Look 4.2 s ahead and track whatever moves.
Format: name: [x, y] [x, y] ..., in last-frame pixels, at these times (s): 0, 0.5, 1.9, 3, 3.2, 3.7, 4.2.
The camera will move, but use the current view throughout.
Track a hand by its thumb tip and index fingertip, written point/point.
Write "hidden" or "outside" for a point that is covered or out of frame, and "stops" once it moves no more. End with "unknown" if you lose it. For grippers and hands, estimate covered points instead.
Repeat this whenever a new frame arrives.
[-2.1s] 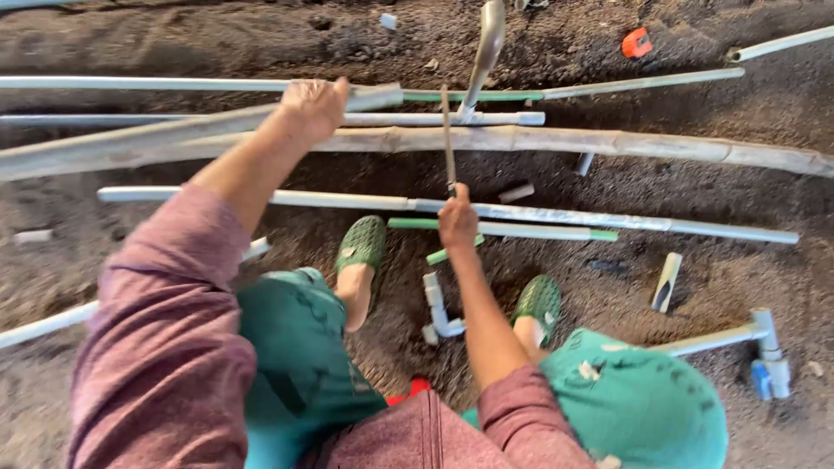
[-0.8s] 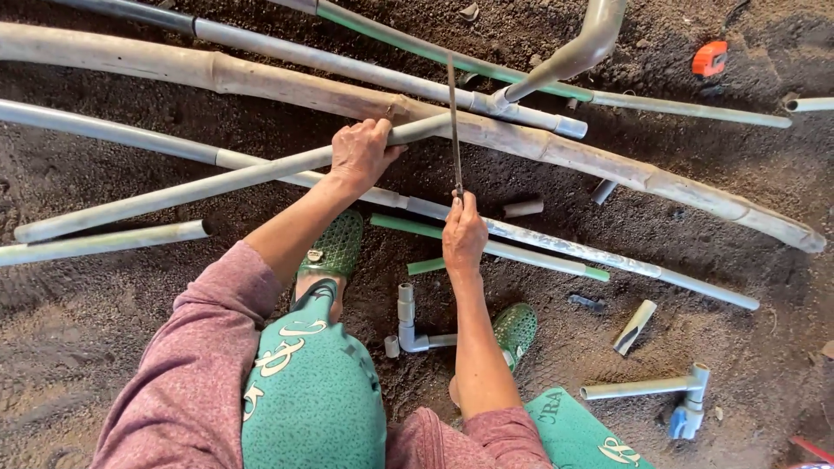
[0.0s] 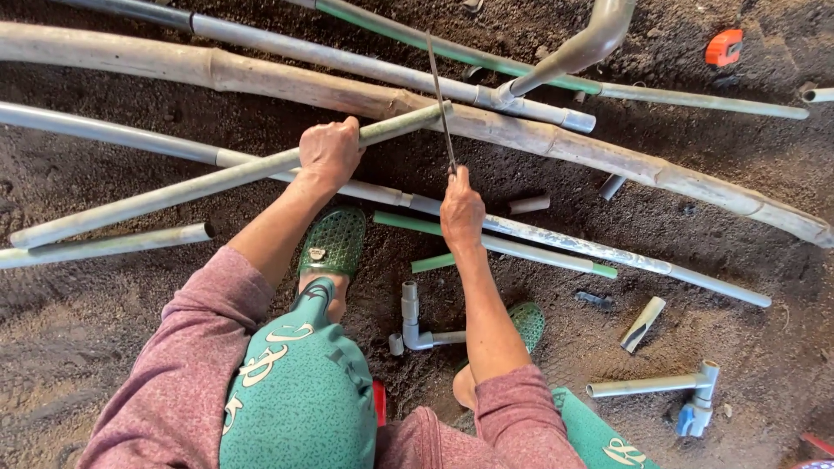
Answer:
grey-green PVC pipe: [232, 176] [243, 188] [238, 196] stops
hacksaw blade: [440, 104] [439, 118] [440, 108] [449, 132] [440, 111] stops
left hand: [358, 150]/[345, 140] [355, 149]/[354, 149] stops
right hand: [452, 174]/[448, 172] [446, 182]/[445, 180] [452, 179]/[450, 179] [466, 191]/[459, 195] [461, 181]/[455, 185] [452, 176]/[448, 181] [453, 177]/[451, 181]

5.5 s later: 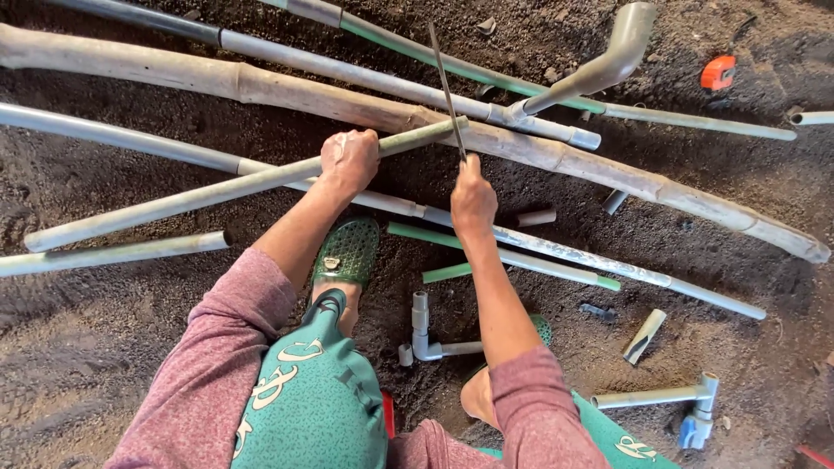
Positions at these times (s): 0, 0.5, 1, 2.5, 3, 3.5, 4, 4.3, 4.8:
hacksaw blade: [447, 94] [448, 99] [449, 107] [455, 126] [456, 123] [455, 110] [452, 98] [458, 127] [457, 123]
right hand: [466, 164]/[462, 168] [466, 170]/[461, 174] [463, 175]/[459, 180] [465, 186]/[463, 190] [465, 183]/[461, 189] [465, 178]/[464, 181] [465, 170]/[462, 173] [470, 189]/[466, 189] [468, 183]/[466, 184]

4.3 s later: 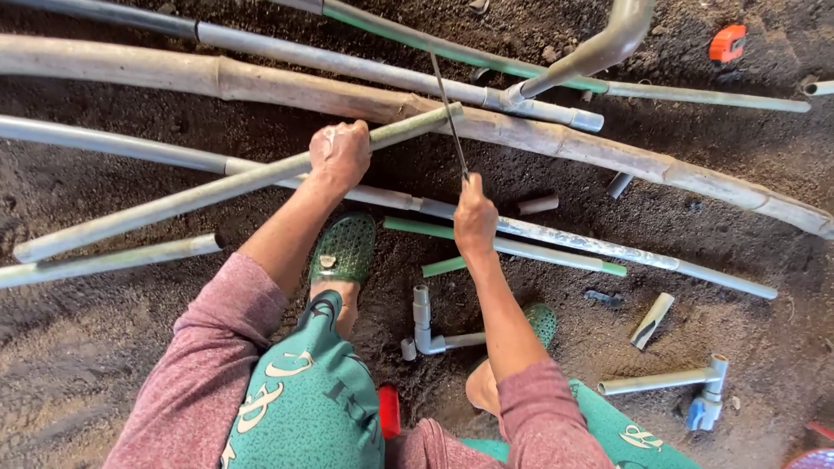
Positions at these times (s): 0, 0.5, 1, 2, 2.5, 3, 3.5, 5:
hacksaw blade: [448, 111] [447, 107] [440, 87] [435, 75] [435, 77] [434, 76] [439, 89] [447, 119]
right hand: [464, 175]/[460, 175] [462, 170]/[460, 170] [458, 161]/[459, 160] [459, 152]/[456, 154] [457, 153]/[453, 156] [458, 153]/[455, 156] [457, 162]/[456, 164] [462, 180]/[461, 181]

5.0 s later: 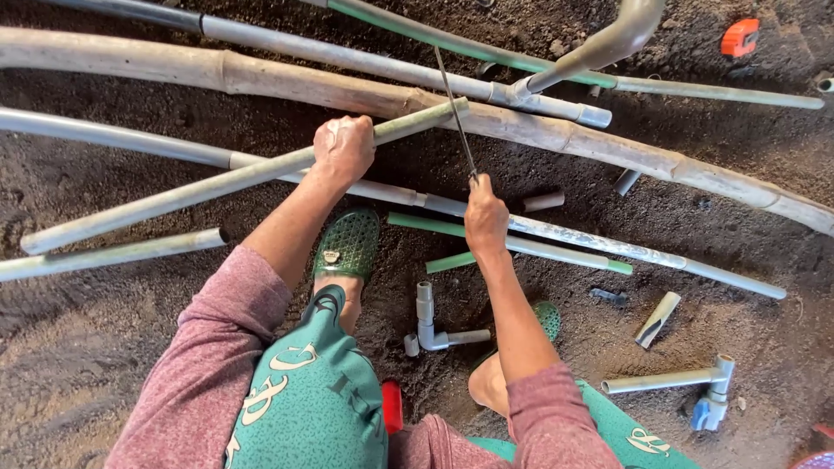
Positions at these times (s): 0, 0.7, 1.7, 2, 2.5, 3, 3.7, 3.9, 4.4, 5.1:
grey-green PVC pipe: [245, 176] [244, 174] [243, 175] [243, 174] [243, 179] [287, 219] [291, 210] [305, 209] [356, 210] [612, 196]
hacksaw blade: [456, 115] [442, 71] [453, 107] [446, 79] [477, 93] [445, 99] [375, 59] [377, 63] [292, 48] [253, 57]
left hand: [358, 142]/[361, 139] [357, 142]/[360, 139] [355, 140]/[359, 138] [358, 143]/[362, 140] [352, 148]/[355, 143] [418, 171]/[402, 183] [380, 149]/[388, 164] [385, 145]/[392, 152] [337, 117]/[347, 136] [244, 129]/[271, 144]
right hand: [469, 176]/[468, 178] [465, 147]/[461, 150] [467, 168]/[463, 173] [467, 157]/[464, 159] [479, 174]/[470, 171] [460, 182]/[429, 187] [412, 212]/[404, 205] [384, 211]/[378, 187] [426, 196]/[399, 183] [555, 208]/[546, 217]

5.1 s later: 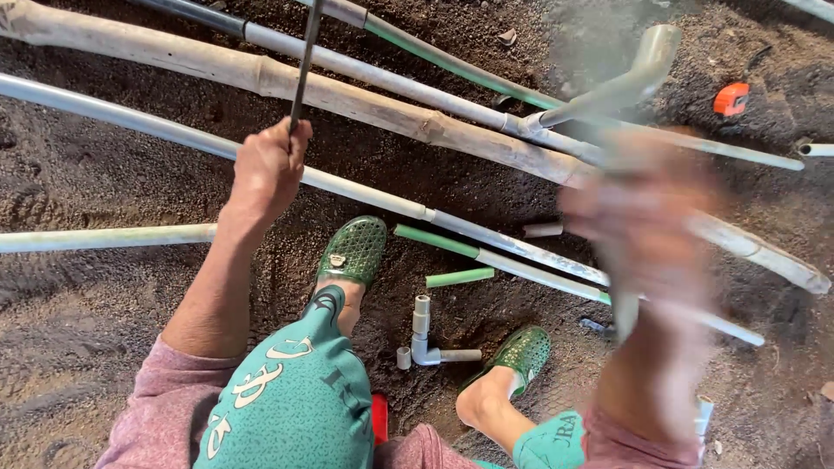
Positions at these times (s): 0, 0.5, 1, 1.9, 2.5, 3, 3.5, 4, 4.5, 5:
grey-green PVC pipe: [623, 221] [546, 233] [545, 234] [540, 231] stops
hacksaw blade: [306, 63] [393, 124] [430, 132] [466, 124] [460, 133] [462, 133] [467, 128] [477, 122] [480, 116] [471, 124]
left hand: [287, 126]/[309, 143] [348, 178]/[345, 192] [383, 183]/[376, 184] [421, 169]/[419, 171] [409, 185]/[412, 185] [409, 187]/[411, 186] [414, 175]/[415, 177] [423, 164]/[423, 170] [422, 162]/[422, 167] [414, 170]/[415, 175]
right hand: [568, 229]/[558, 236] [503, 191]/[511, 175] [508, 184]/[515, 182] [490, 187]/[512, 182] stops

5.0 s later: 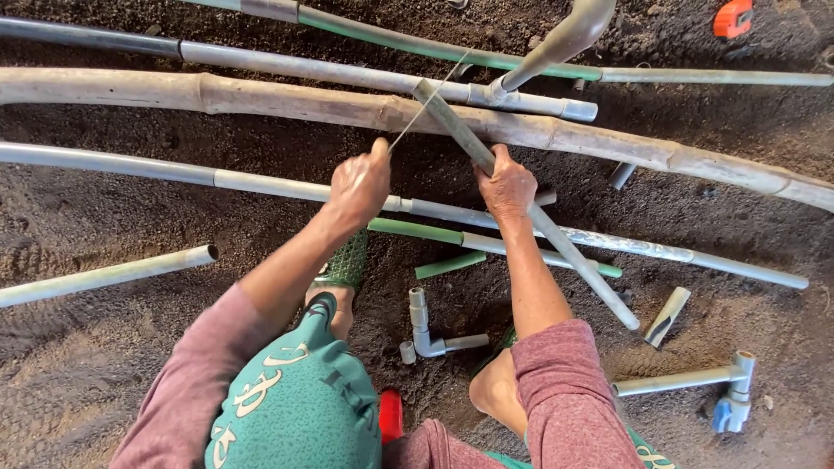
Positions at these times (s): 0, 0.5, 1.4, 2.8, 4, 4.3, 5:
hacksaw blade: [427, 102] [420, 111] [418, 115] [419, 94] [422, 92] [422, 92] [413, 90]
left hand: [377, 162]/[380, 167] [370, 172]/[374, 176] [371, 178]/[375, 182] [375, 154]/[367, 160] [366, 173]/[396, 121] [366, 172]/[397, 122] [371, 162]/[375, 144]

